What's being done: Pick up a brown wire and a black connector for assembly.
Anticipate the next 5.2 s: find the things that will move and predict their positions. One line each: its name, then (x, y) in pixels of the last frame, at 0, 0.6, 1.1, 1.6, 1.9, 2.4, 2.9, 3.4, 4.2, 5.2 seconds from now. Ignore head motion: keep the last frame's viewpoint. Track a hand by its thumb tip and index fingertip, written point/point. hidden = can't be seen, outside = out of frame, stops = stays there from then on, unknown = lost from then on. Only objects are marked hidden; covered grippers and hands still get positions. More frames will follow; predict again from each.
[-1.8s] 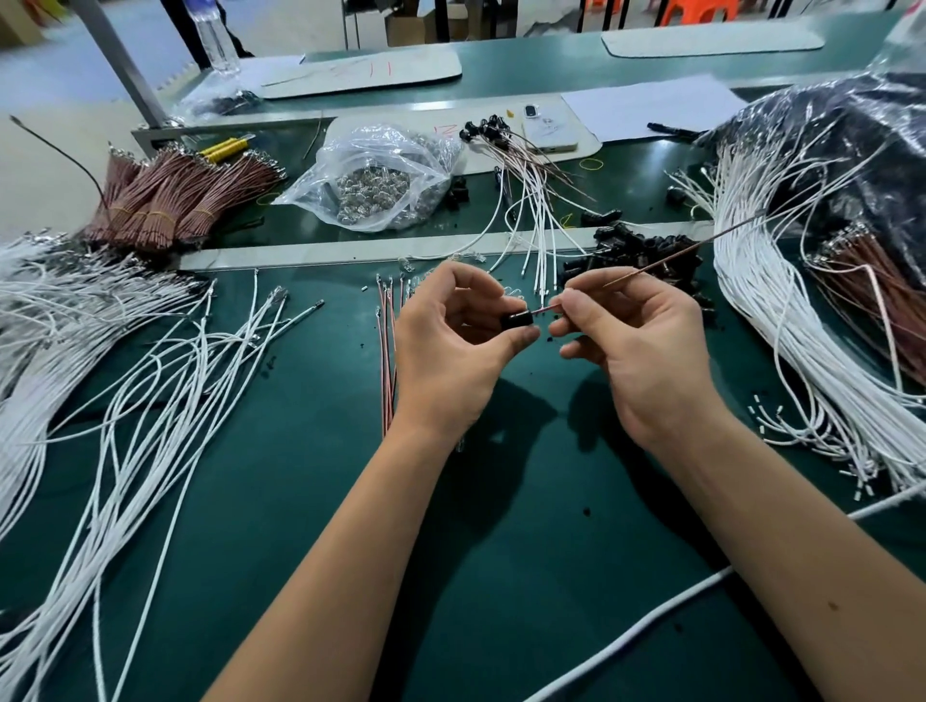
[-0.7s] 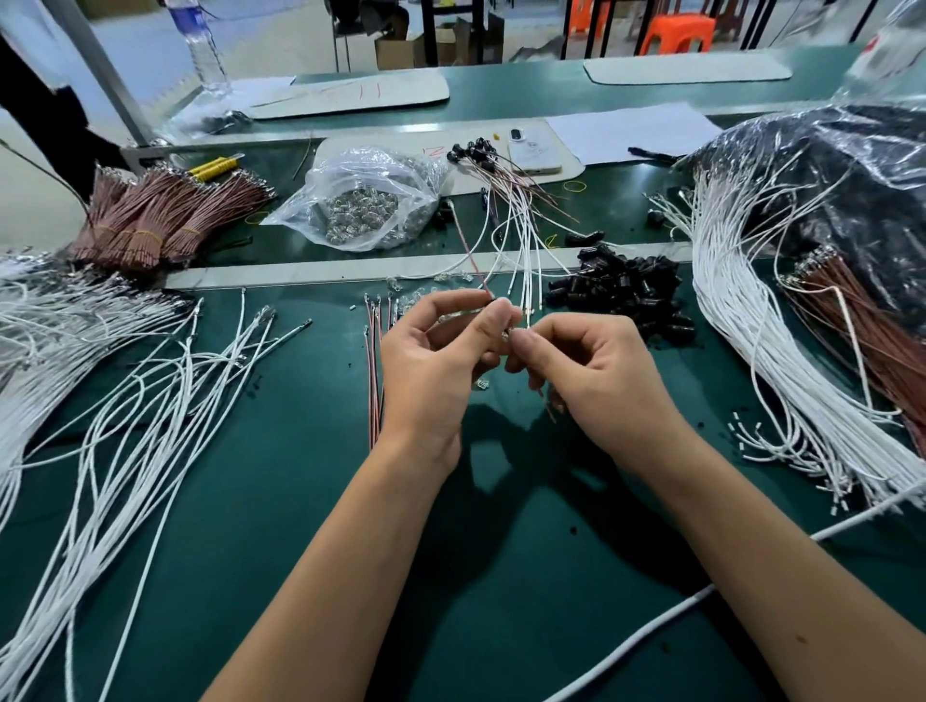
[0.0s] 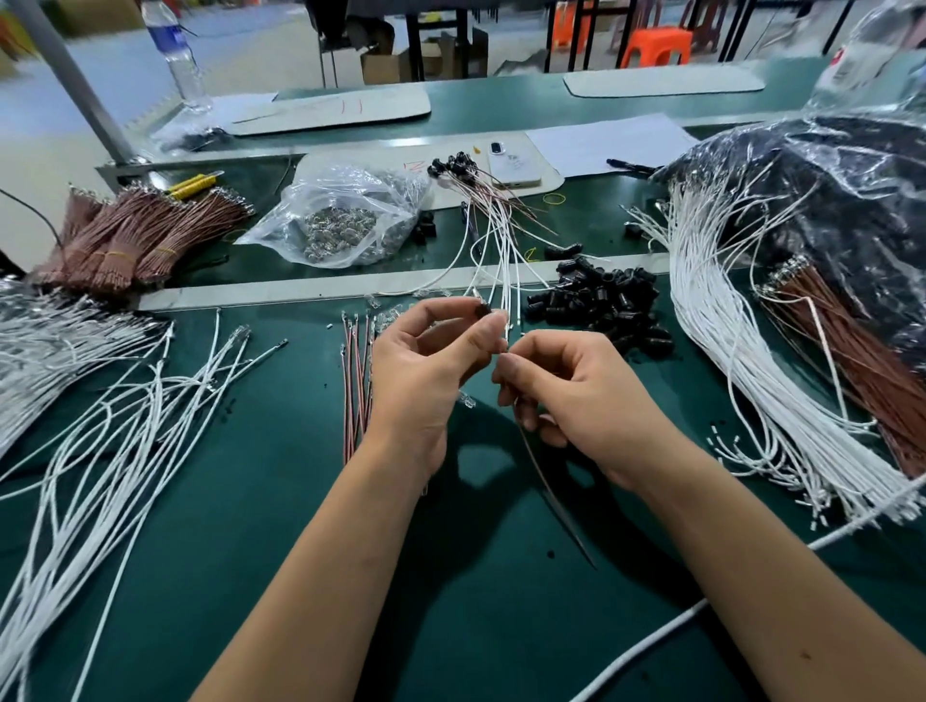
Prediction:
black connector socket: (483, 310) (509, 335) (502, 313) (506, 313) (493, 316) (507, 316) (517, 325) (510, 311) (516, 326) (485, 305)
short brown wire: (528, 449) (523, 454) (530, 465) (541, 453) (525, 457) (497, 444) (505, 439) (511, 452) (510, 446) (523, 456)
left hand: (502, 326)/(484, 314) (530, 357)/(492, 315) (471, 311)/(488, 320) (496, 316)/(501, 323) (508, 339)/(495, 321) (515, 345)/(509, 312) (522, 352)/(512, 287) (513, 344)/(504, 316) (523, 354)/(513, 309) (498, 328)/(486, 313)
right hand: (500, 361)/(505, 388) (504, 358)/(503, 378) (502, 359)/(505, 380) (509, 359)/(511, 378) (501, 368)/(501, 383) (498, 358)/(494, 366) (504, 346)/(504, 358) (510, 334)/(507, 343) (519, 342)/(503, 338) (501, 369)/(500, 380)

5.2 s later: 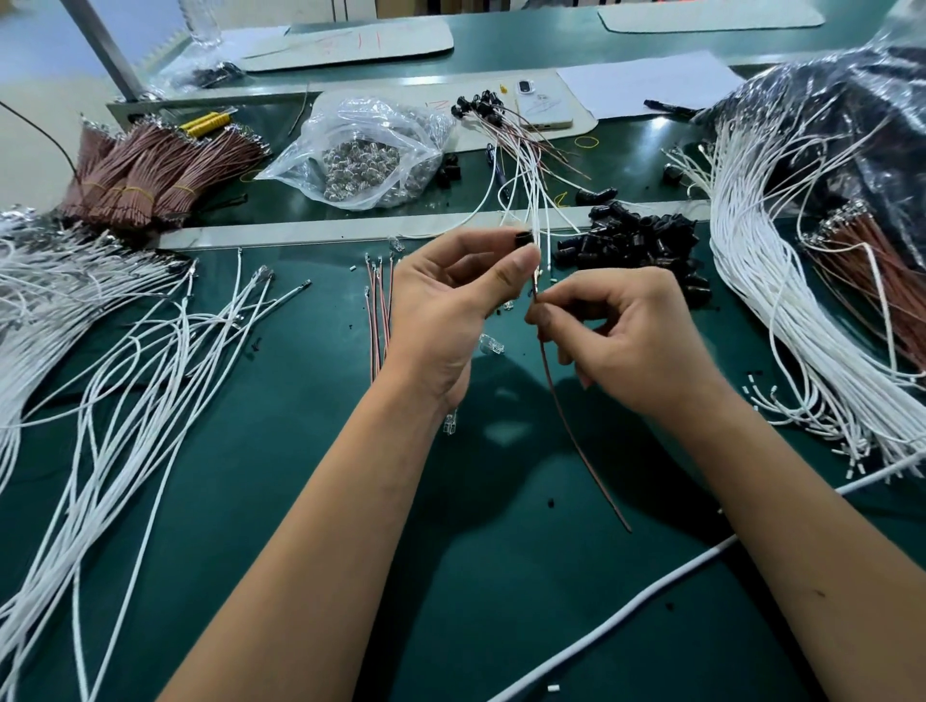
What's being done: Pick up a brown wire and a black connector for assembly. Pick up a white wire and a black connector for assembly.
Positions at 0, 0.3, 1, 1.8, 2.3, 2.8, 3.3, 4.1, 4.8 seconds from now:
black connector socket: (524, 239) (538, 272) (565, 261) (554, 267) (555, 261) (556, 256) (450, 224) (518, 310) (524, 290)
short brown wire: (556, 398) (537, 421) (546, 419) (550, 424) (553, 400) (542, 416) (471, 343) (420, 425) hidden
long white wire: hidden hidden hidden hidden (565, 302) (620, 233) (635, 241) (695, 215) (705, 188)
left hand: (537, 265)/(525, 248) (549, 291)/(524, 282) (360, 296)/(355, 289) outside (551, 130)/(555, 143) (553, 269)/(543, 268) (457, 248)/(467, 223) (539, 334)/(536, 319) (545, 315)/(538, 279)
right hand: (535, 311)/(533, 322) (553, 264)/(545, 289) (563, 270)/(568, 274) (560, 267)/(526, 248) (564, 258)/(576, 294) (585, 233)/(539, 235) (661, 207)/(602, 238) (752, 197)/(694, 199) (618, 232)/(629, 231)

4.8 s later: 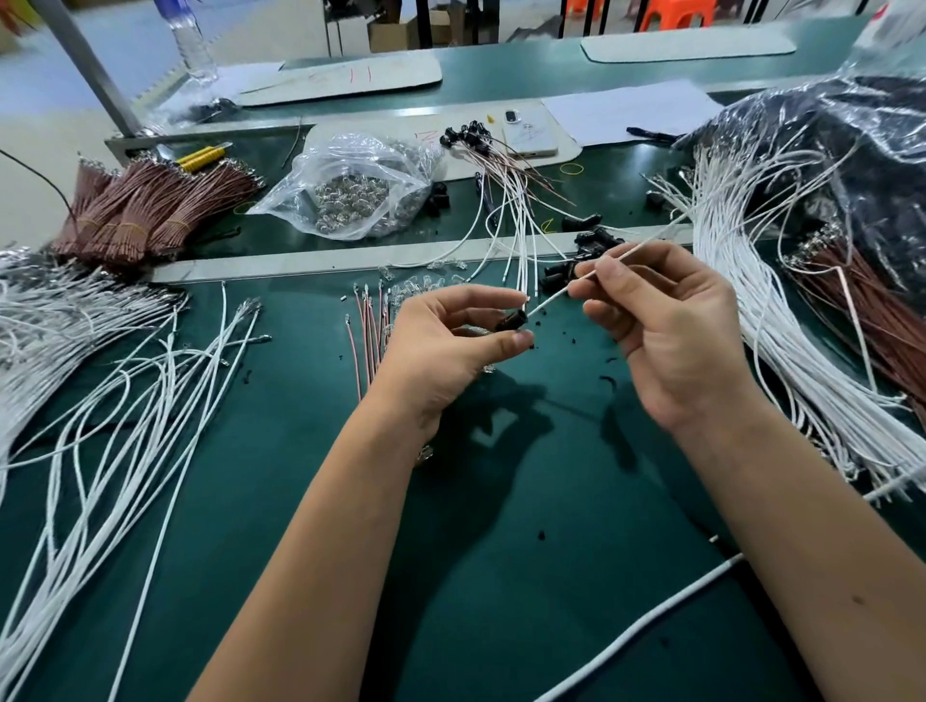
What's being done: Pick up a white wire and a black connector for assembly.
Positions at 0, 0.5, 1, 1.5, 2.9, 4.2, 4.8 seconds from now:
black connector socket: (511, 320) (506, 309) (504, 307) (508, 302) (549, 315) (529, 266) (500, 265)
short brown wire: hidden hidden hidden hidden hidden (497, 381) (500, 436)
long white wire: (680, 221) (716, 221) (719, 224) (712, 228) (703, 247) (531, 312) (516, 402)
left hand: (531, 344)/(524, 309) (531, 331)/(488, 300) (528, 328)/(488, 298) (535, 326)/(489, 298) (554, 326)/(550, 319) (518, 282)/(529, 273) (500, 277)/(503, 275)
right hand: (599, 263)/(609, 263) (625, 252)/(635, 252) (629, 254)/(638, 253) (613, 266)/(625, 266) (594, 259)/(601, 273) (514, 325)/(514, 368) (518, 351)/(523, 402)

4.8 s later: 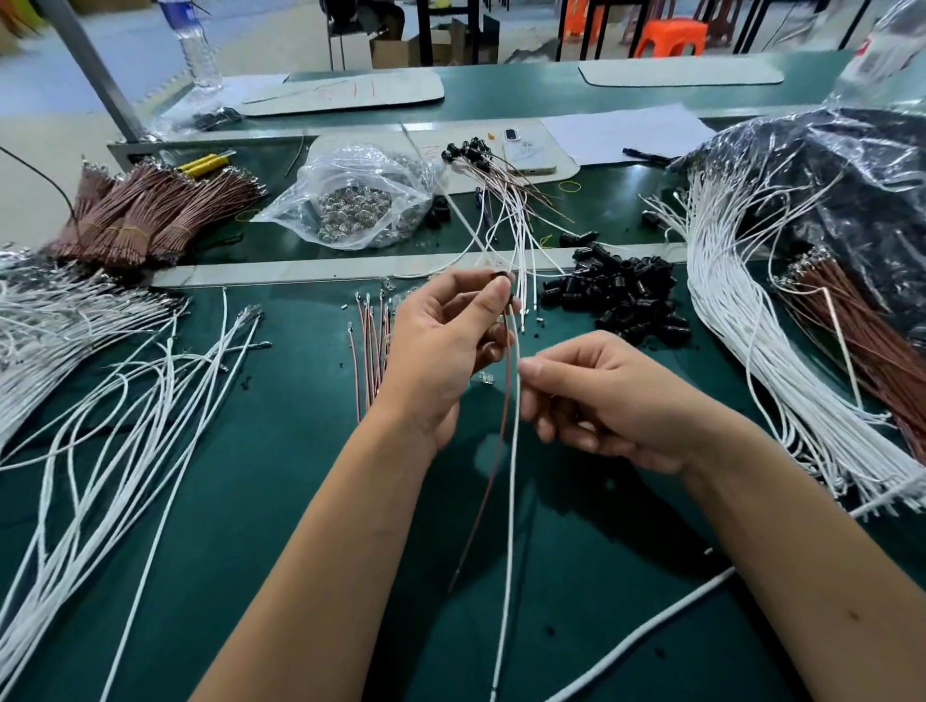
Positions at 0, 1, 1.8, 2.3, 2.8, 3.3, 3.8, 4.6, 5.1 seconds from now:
black connector socket: (502, 278) (514, 284) (533, 289) (551, 304) (550, 314) (549, 307) (550, 308) (552, 316) (546, 317)
short brown wire: (499, 446) (505, 449) (487, 429) (473, 422) (468, 426) hidden hidden hidden hidden
long white wire: (517, 412) (515, 490) (509, 498) (504, 505) (501, 503) (523, 500) (584, 497) stops
left hand: (502, 289)/(505, 288) (511, 299)/(516, 291) (536, 319)/(534, 280) (550, 337)/(551, 292) (559, 344)/(559, 290) (554, 334)/(559, 285) (554, 333)/(556, 281) (554, 345)/(554, 286) (547, 346)/(552, 313)
right hand: (520, 362)/(523, 413) (528, 343)/(529, 368) (518, 351)/(527, 356) (536, 324)/(538, 317) (540, 330)/(545, 320) (547, 326)/(535, 313) (550, 320)/(534, 314) (545, 326)/(535, 325) (538, 336)/(538, 337)

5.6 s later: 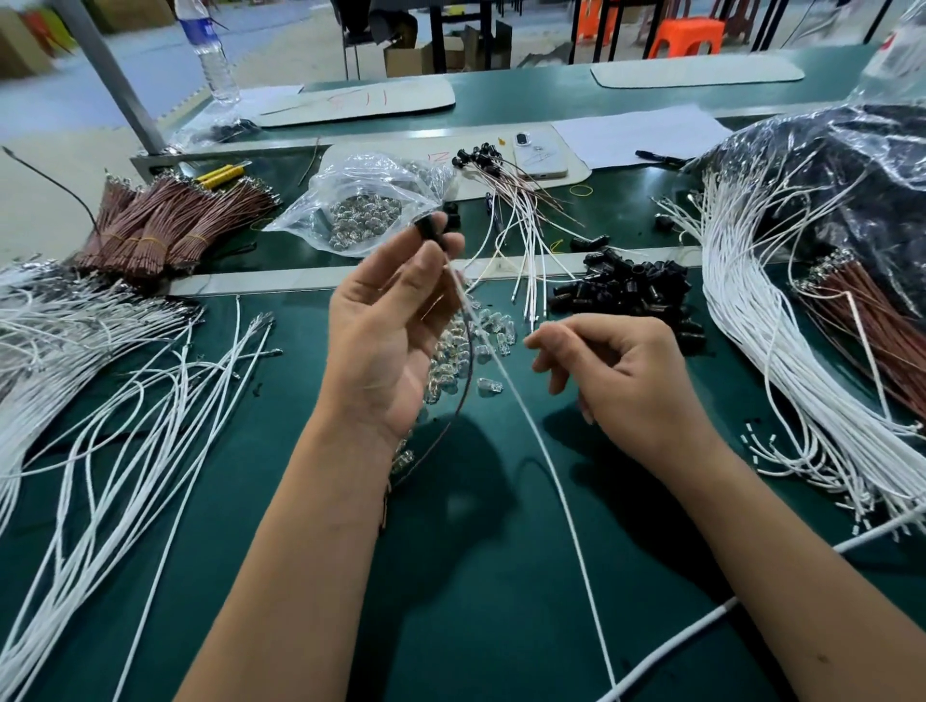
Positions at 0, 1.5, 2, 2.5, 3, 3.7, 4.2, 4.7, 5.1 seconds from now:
black connector socket: (428, 227) (528, 331) (525, 334) (531, 334) (530, 337) (533, 340) (525, 343) (529, 348) (538, 343)
short brown wire: (463, 391) hidden hidden hidden (340, 451) (334, 463) (366, 408) (342, 439) (339, 450)
long white wire: (547, 456) (566, 506) (565, 486) (524, 490) (486, 496) (473, 500) (453, 500) stops
small clear bulb: hidden (548, 323) (546, 328) (547, 325) (546, 331) (547, 336) (545, 340) (543, 343) (553, 339)
left hand: (442, 264)/(449, 233) (542, 353)/(535, 322) (540, 353)/(529, 332) (536, 351)/(539, 327) (540, 357)/(530, 331) (541, 360)/(533, 338) (538, 360)/(525, 340) (533, 362)/(523, 344) (543, 366)/(532, 346)
right hand: (538, 331)/(536, 348) (549, 326)/(549, 307) (546, 335)/(544, 316) (549, 336)/(549, 319) (547, 341)/(551, 329) (551, 348)/(553, 337) (546, 345)/(547, 337) (546, 356)/(544, 349) (561, 348)/(557, 339)

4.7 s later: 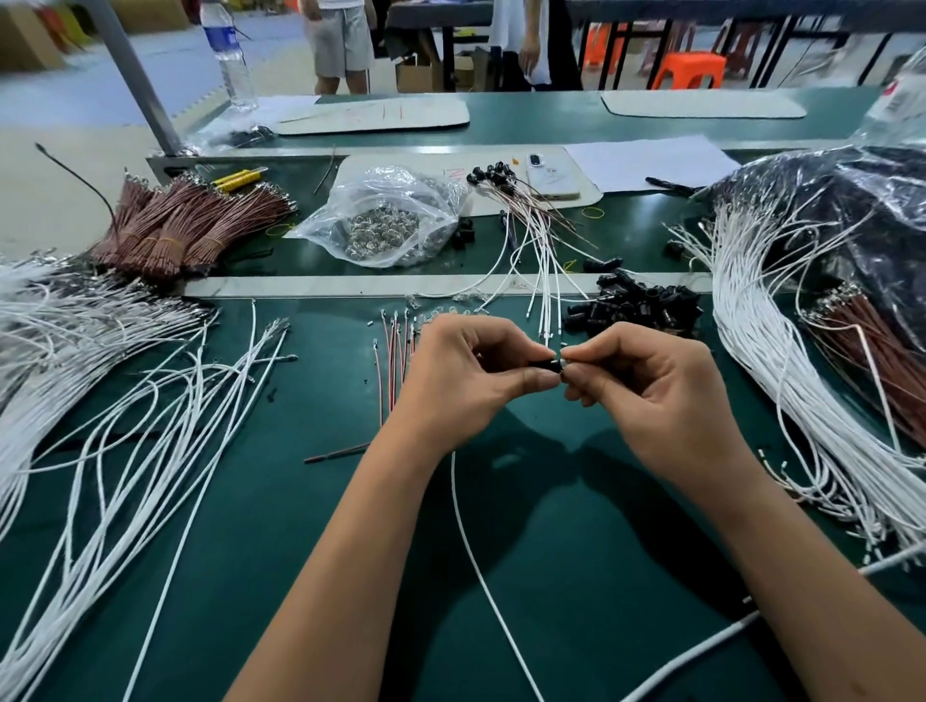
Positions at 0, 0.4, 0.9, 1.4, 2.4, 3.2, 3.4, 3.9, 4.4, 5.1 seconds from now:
black connector socket: (548, 366) (558, 361) (544, 361) (549, 359) (550, 363) (558, 358) (562, 361) (558, 372) (568, 362) (539, 193)
short brown wire: (359, 449) (357, 459) (394, 401) (372, 438) (352, 457) hidden hidden hidden hidden (531, 367)
long white wire: (460, 521) (465, 517) (464, 512) (452, 504) (438, 526) (451, 518) (455, 519) (445, 521) (461, 515) (551, 452)
small clear bulb: (563, 362) (575, 358) (563, 359) (566, 357) hidden (576, 349) (573, 354) (568, 368) (578, 351) hidden
left hand: (552, 380)/(542, 362) (562, 384)/(553, 364) (554, 376)/(545, 356) (564, 375)/(557, 355) (559, 384)/(543, 366) (532, 366)/(535, 365) (561, 380)/(553, 366) (559, 391)/(557, 381) (571, 382)/(564, 367) (550, 210)/(549, 209)
right hand: (564, 374)/(564, 368) (582, 367)/(578, 358) (570, 363)/(568, 361) (568, 367)/(568, 360) (564, 366)/(562, 363) (581, 345)/(576, 346) (578, 350)/(569, 350) (567, 372)/(567, 374) (578, 354)/(586, 362) (526, 336)/(504, 389)

